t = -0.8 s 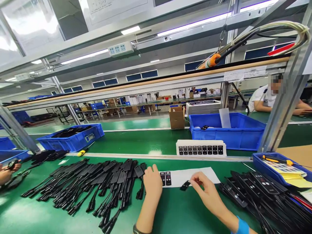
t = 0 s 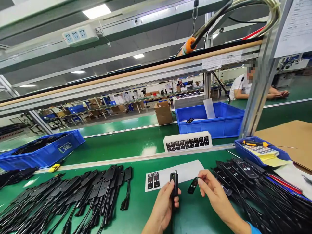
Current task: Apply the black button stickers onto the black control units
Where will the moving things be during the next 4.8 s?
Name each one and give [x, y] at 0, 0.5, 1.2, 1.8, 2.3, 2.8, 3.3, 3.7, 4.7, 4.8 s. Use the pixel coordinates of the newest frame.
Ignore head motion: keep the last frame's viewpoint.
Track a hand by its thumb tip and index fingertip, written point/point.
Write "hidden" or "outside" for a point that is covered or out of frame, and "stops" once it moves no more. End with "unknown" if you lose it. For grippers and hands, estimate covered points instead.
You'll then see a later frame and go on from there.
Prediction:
black button sticker: [193, 186] [195, 192] [194, 197] [195, 197] [194, 197] [186, 191] [186, 191] [219, 164] hidden hidden
black button sticker: [156, 179] [156, 179] [156, 179] [156, 179] [156, 179] [156, 179] [156, 179] [156, 179] [159, 186] [172, 188]
black control unit with cables: [174, 184] [187, 193] [193, 197] [194, 197] [194, 197] [186, 192] [186, 192] [220, 165] hidden hidden
left hand: [177, 181]/[177, 185] [195, 203]/[191, 195] [199, 215]/[194, 193] [199, 209]/[194, 193] [199, 209]/[193, 193] [184, 188]/[188, 185] [187, 189]/[187, 184] [190, 201]/[186, 181] [169, 182]/[165, 169] [150, 173]/[144, 165]
right hand: [198, 178]/[197, 180] [195, 179]/[195, 181] [192, 185]/[192, 187] [192, 186]/[193, 187] [193, 186]/[192, 177] [187, 212]/[182, 178] [188, 192]/[182, 177] [224, 172]/[220, 162] [166, 177]/[166, 183] [179, 179]/[179, 186]

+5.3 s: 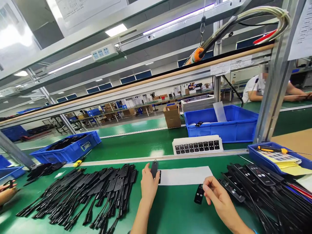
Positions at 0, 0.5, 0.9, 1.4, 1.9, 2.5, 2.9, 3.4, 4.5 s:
black control unit with cables: [154, 170] [197, 192] [200, 197] [202, 197] [202, 196] [196, 194] [197, 196] stops
left hand: [157, 172]/[154, 167] [204, 203]/[200, 195] [207, 211]/[201, 193] [207, 207]/[202, 194] [209, 207]/[202, 195] [195, 187]/[196, 188] [198, 191]/[198, 192] [203, 201]/[197, 190] [201, 202]/[197, 191]
right hand: [203, 184]/[203, 190] [204, 179]/[206, 184] [200, 183]/[202, 187] [200, 184]/[203, 187] [201, 185]/[203, 185] [196, 203]/[191, 177] [198, 192]/[192, 180] stops

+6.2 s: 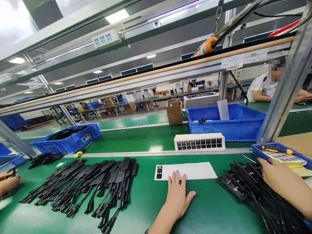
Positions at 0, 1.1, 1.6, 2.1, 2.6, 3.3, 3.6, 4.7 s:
black button sticker: [159, 172] [187, 185] [198, 187] [205, 182] [204, 190] [204, 192] [204, 192] [197, 189]
black control unit with cables: hidden hidden [154, 162] [194, 184] [199, 190] [202, 192] [203, 192] [197, 190]
left hand: [193, 193]/[185, 175] [146, 164]/[139, 156] [155, 164]/[151, 159] [201, 192]/[196, 181] [206, 207]/[201, 184] [209, 209]/[203, 186] [210, 205]/[204, 187] [194, 184]/[200, 183]

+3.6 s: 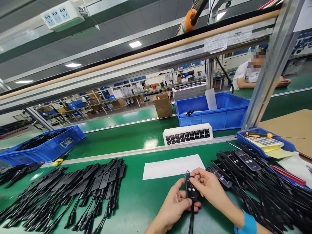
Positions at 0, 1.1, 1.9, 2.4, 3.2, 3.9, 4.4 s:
black button sticker: [192, 187] [185, 185] [184, 185] [183, 178] hidden hidden hidden
black control unit with cables: [191, 188] [185, 186] [184, 186] [184, 180] hidden hidden hidden
white sticker backing sheet: [174, 167] [174, 167] [174, 167] [174, 167] [173, 168] [164, 162] [198, 110]
left hand: [197, 202]/[192, 182] [182, 181]/[188, 178] [186, 183]/[186, 178] [183, 181]/[183, 172] [162, 173]/[163, 161] [157, 168]/[157, 156] [157, 169]/[157, 157]
right hand: [189, 179]/[190, 179] [188, 210]/[183, 169] [188, 181]/[183, 168] [185, 185]/[181, 169] [243, 151]/[235, 145] [186, 158]/[189, 155] [192, 120]/[193, 122]

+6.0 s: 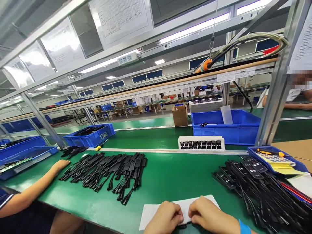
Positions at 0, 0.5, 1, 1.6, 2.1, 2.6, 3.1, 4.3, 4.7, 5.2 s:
left hand: [179, 219]/[184, 222] [183, 216]/[182, 214] [184, 217]/[182, 214] [184, 215]/[182, 214] [185, 218]/[183, 217] [184, 215]/[184, 216] [169, 222]/[170, 224] [161, 222]/[163, 223] [156, 222]/[158, 224] [151, 218]/[155, 221]
right hand: [196, 220]/[190, 222] [195, 212]/[195, 217] [205, 215]/[204, 218] [207, 211]/[204, 213] [208, 219]/[207, 215] [204, 212]/[202, 212] [201, 208]/[202, 213] [202, 207]/[203, 212] [202, 207]/[204, 211] [201, 206]/[203, 209]

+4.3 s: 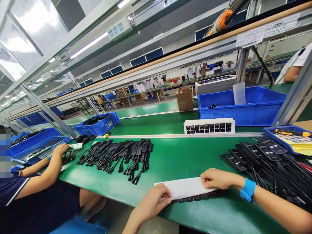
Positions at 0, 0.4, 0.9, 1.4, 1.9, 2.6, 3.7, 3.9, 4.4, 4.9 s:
white sticker backing sheet: [187, 189] [184, 189] [187, 188] [188, 187] [188, 186] [187, 182] [188, 144] stops
black button sticker: hidden hidden hidden hidden hidden [218, 189] [216, 151] [216, 145] [209, 153] [211, 155]
black control unit with cables: hidden hidden hidden hidden hidden hidden hidden [148, 144] [160, 143] [202, 158]
left hand: [169, 198]/[171, 199] [165, 198]/[167, 199] [159, 195]/[163, 197] [166, 196]/[165, 195] [169, 188]/[167, 190] [160, 185]/[159, 183] [167, 147]/[163, 142] [153, 148]/[148, 142] [163, 146]/[159, 140] [208, 162]/[204, 158]
right hand: [208, 186]/[210, 190] [208, 185]/[210, 189] [208, 185]/[210, 187] [205, 184]/[209, 187] [207, 182]/[210, 186] [217, 179]/[218, 182] unknown

